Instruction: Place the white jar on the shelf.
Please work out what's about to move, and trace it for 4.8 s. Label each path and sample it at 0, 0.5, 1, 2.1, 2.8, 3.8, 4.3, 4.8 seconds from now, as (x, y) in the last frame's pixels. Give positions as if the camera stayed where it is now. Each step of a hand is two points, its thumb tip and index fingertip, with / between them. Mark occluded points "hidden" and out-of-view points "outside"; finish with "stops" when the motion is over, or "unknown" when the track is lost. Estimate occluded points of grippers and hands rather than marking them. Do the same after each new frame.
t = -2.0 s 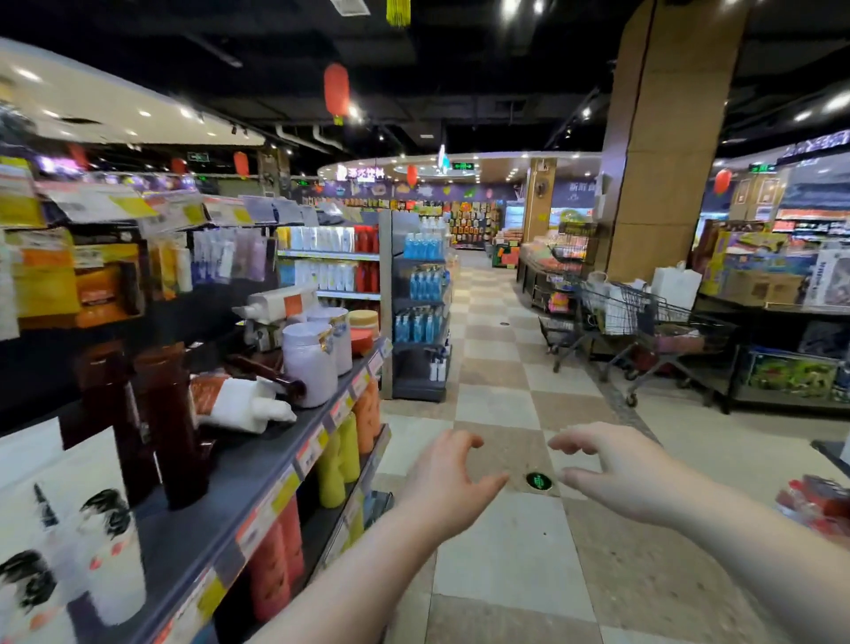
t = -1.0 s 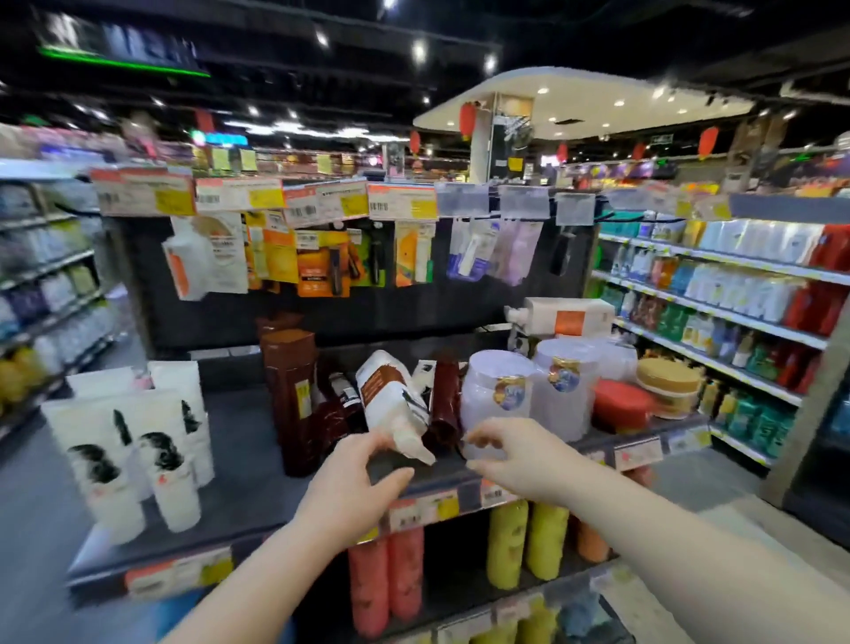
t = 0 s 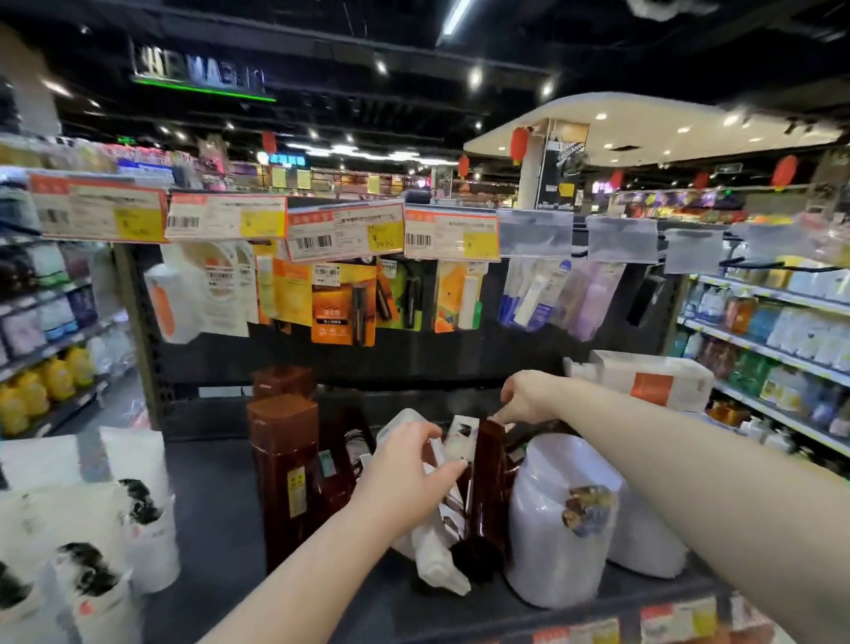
brown bottle with yellow sticker: (487, 494) (483, 494) (476, 436) (335, 496) (273, 534) (261, 528) (266, 525) (266, 521)
brown bottle with yellow sticker: (287, 481) (287, 481) (287, 481) (287, 481) (289, 415) (266, 409) stops
left hand: (463, 450)/(444, 423) (464, 441)/(447, 443) (505, 446)/(470, 403) (224, 474)/(217, 447) (302, 585)/(275, 526) (290, 571)/(257, 526) (288, 597)/(261, 547) (287, 596)/(260, 550)
right hand: (492, 416)/(508, 407) (456, 435)/(481, 439) (440, 367)/(449, 344) (315, 454)/(326, 399) (301, 502)/(284, 465) (252, 436)/(233, 388) (299, 392)/(262, 351) (268, 401)/(255, 368)

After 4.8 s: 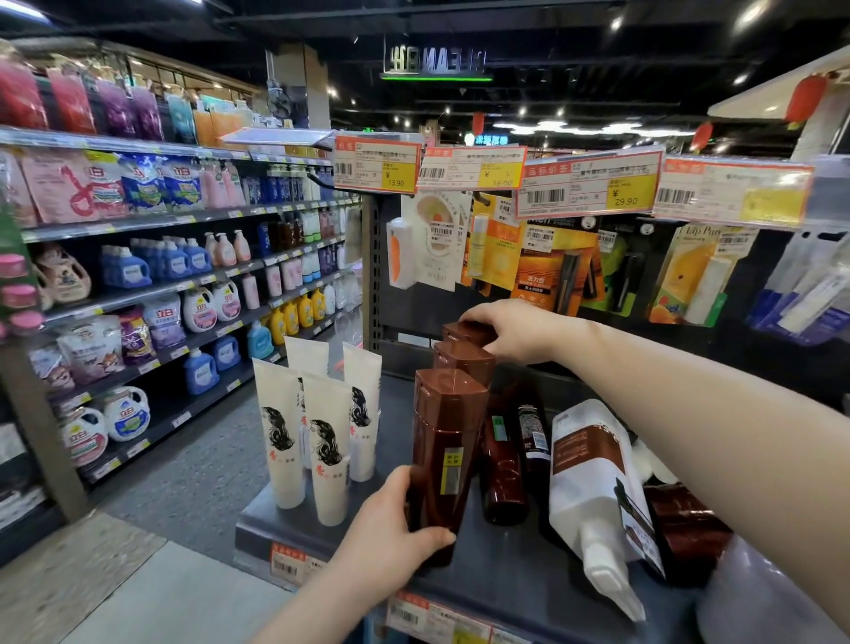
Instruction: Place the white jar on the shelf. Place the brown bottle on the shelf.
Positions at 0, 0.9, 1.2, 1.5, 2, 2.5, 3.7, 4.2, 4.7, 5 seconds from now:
brown bottle with green sticker: (502, 462) (502, 462) (502, 462) (494, 522) (505, 491) (622, 517) (587, 458) (547, 435) (514, 440) (516, 439)
left hand: (452, 530)/(437, 481) (452, 511)/(429, 447) (450, 523)/(435, 457) (443, 527)/(432, 465) (430, 514)/(411, 454) (618, 512)/(665, 541) (622, 529)/(586, 465) (493, 482)/(465, 422) (464, 478)/(421, 405) (458, 478)/(425, 413)
right hand: (461, 353)/(453, 321) (514, 472)/(507, 436) (496, 528)/(487, 458) (490, 528)/(503, 513) (488, 514)/(522, 479) (646, 520)/(612, 472) (581, 371)/(612, 321) (537, 384)/(552, 333) (500, 393)/(515, 349) (509, 394)/(521, 349)

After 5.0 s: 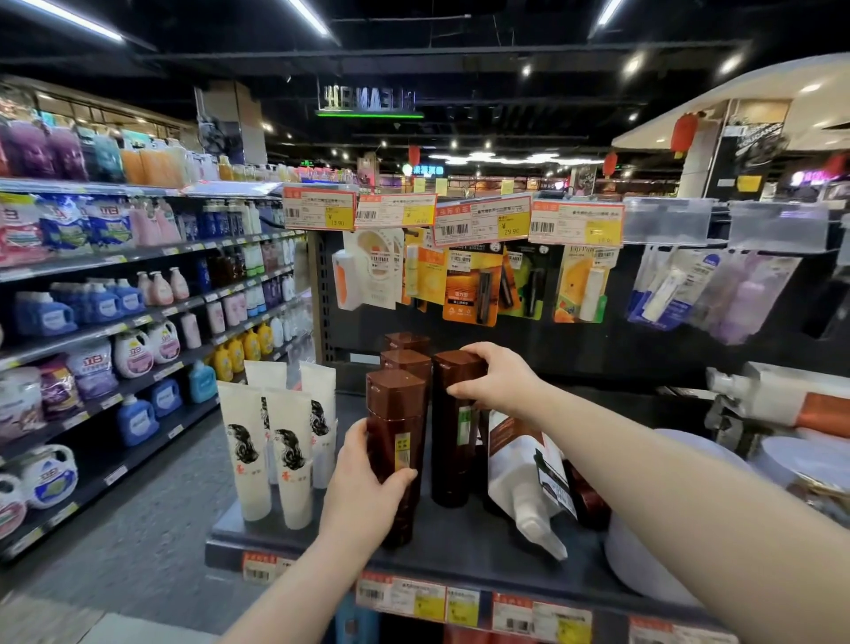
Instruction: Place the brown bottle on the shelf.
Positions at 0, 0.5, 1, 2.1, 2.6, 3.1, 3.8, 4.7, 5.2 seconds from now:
brown bottle with green sticker: (456, 428) (454, 425) (456, 411) stops
brown bottle with green sticker: (610, 466) (610, 466) (610, 466) (610, 466) (610, 466) (610, 466) (610, 466) (597, 484) (565, 409)
white jar with gold and blue sticker: (671, 531) (671, 531) (671, 531) (670, 516) (673, 517) (696, 510) (648, 505) stops
white jar with gold and blue sticker: (804, 485) (804, 485) (804, 485) (804, 485) (804, 485) (840, 522) (799, 481) stops
left hand: (410, 466)/(378, 414) (415, 466)/(377, 411) (523, 477)/(524, 435) (659, 515)/(628, 429) (710, 518)/(626, 394) (756, 529)/(676, 431) (617, 435)/(628, 437) (642, 458)/(621, 431) (624, 399)/(599, 374)
right hand: (447, 390)/(455, 352) (454, 391)/(466, 339) (558, 403)/(550, 389) (632, 482)/(630, 410) (636, 475)/(629, 427) (822, 525)/(740, 426) (730, 412)/(702, 409) (661, 466)/(632, 441) (669, 448)/(637, 430)

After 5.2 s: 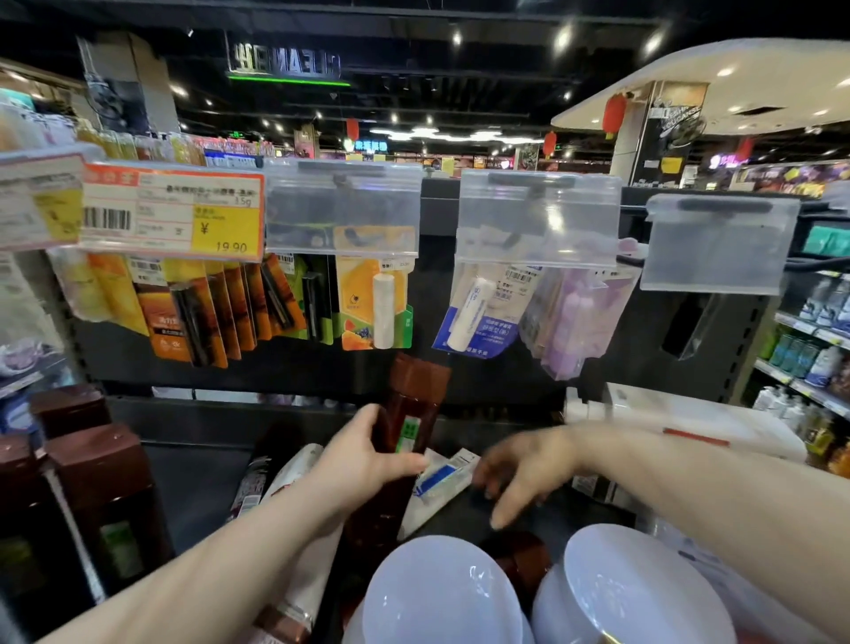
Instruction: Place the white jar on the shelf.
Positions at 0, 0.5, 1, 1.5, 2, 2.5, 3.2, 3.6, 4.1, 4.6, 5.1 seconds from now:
brown bottle with green sticker: (113, 518) (113, 518) (113, 518) (113, 518) (113, 518) (113, 518) (113, 518) (113, 518) (131, 435) (141, 424) (136, 427)
brown bottle with green sticker: (398, 451) (374, 447) (348, 446) (233, 519) outside outside outside outside outside outside outside
brown bottle with green sticker: (518, 558) (460, 519) (462, 469) (466, 465) outside outside outside outside outside outside outside
left hand: (433, 457)/(405, 421) (411, 441)/(382, 396) (392, 444)/(356, 395) (309, 507)/(251, 451) outside outside outside outside outside outside outside
right hand: (491, 522)/(467, 487) (495, 536)/(470, 501) (444, 468)/(436, 408) (446, 484)/(435, 402) (138, 582)/(151, 475) outside/(51, 518) (28, 621)/(96, 503) (121, 464)/(135, 405) (103, 472)/(105, 409) (121, 458)/(121, 383) (1, 580)/(11, 454)

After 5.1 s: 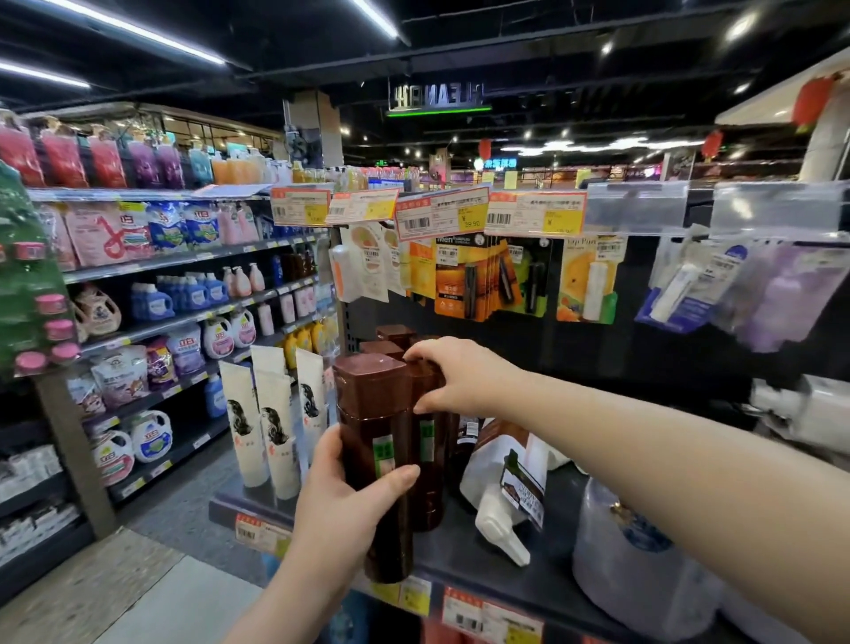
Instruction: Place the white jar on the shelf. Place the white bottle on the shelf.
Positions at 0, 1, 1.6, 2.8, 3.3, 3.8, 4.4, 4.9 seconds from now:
brown bottle with green sticker: (379, 465) (416, 456) (417, 459) (444, 455) (444, 455) (444, 455) (420, 454) (416, 455)
brown bottle with green sticker: (426, 445) hidden (434, 388) stops
white jar with gold and blue sticker: (644, 558) (644, 558) (644, 558) (639, 537) (641, 539) (651, 542) stops
white jar with gold and blue sticker: (770, 617) (770, 617) (770, 617) (832, 548) (729, 448) (719, 444) (724, 405) (724, 405)
left hand: (417, 467)/(389, 428) (448, 456)/(414, 414) (444, 477)/(393, 427) (720, 552)/(670, 444) (725, 562)/(676, 457) (454, 476)/(391, 417) (435, 446)/(383, 389) (434, 447)/(384, 386)
right hand: (409, 405)/(398, 348) (401, 402)/(397, 352) (401, 412)/(408, 359) (827, 560)/(757, 429) (712, 448)/(693, 377) (708, 461)/(694, 381) (395, 398)/(387, 354) (396, 404)/(392, 373)

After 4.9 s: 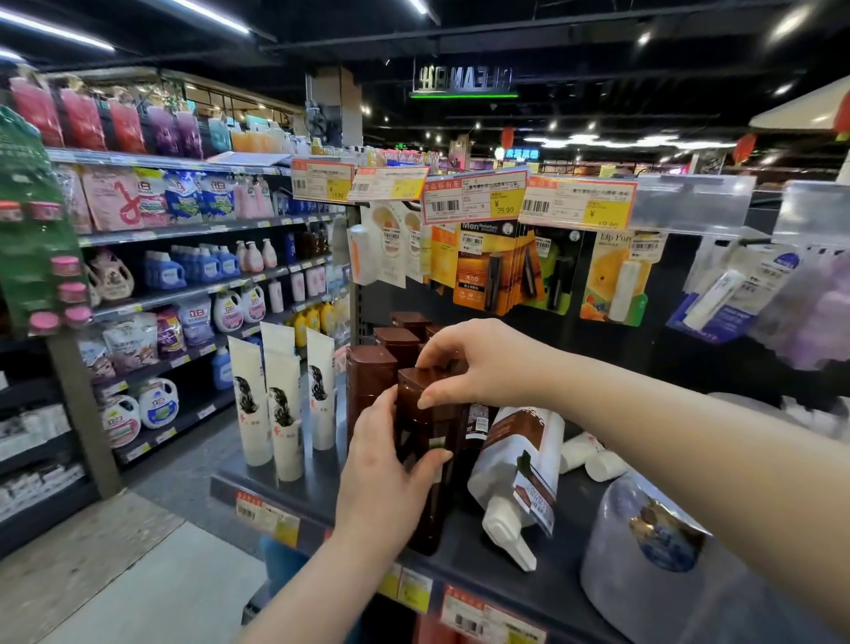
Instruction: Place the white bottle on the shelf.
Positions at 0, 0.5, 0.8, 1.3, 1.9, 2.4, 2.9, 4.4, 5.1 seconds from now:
white jar with gold and blue sticker: (664, 558) (664, 558) (664, 558) (674, 557) (815, 543) outside stops
white jar with gold and blue sticker: outside outside outside outside outside outside outside outside (825, 604)
left hand: (446, 444)/(397, 376) (446, 448)/(390, 375) (500, 441)/(452, 380) (707, 590)/(656, 452) (839, 569)/(768, 456) outside/(842, 393) outside outside/(735, 565) outside/(694, 568)
right hand: (410, 397)/(407, 364) (418, 397)/(410, 360) (503, 379)/(495, 350) (719, 563)/(671, 449) (822, 539)/(772, 438) outside outside outside (849, 620)/(776, 499)

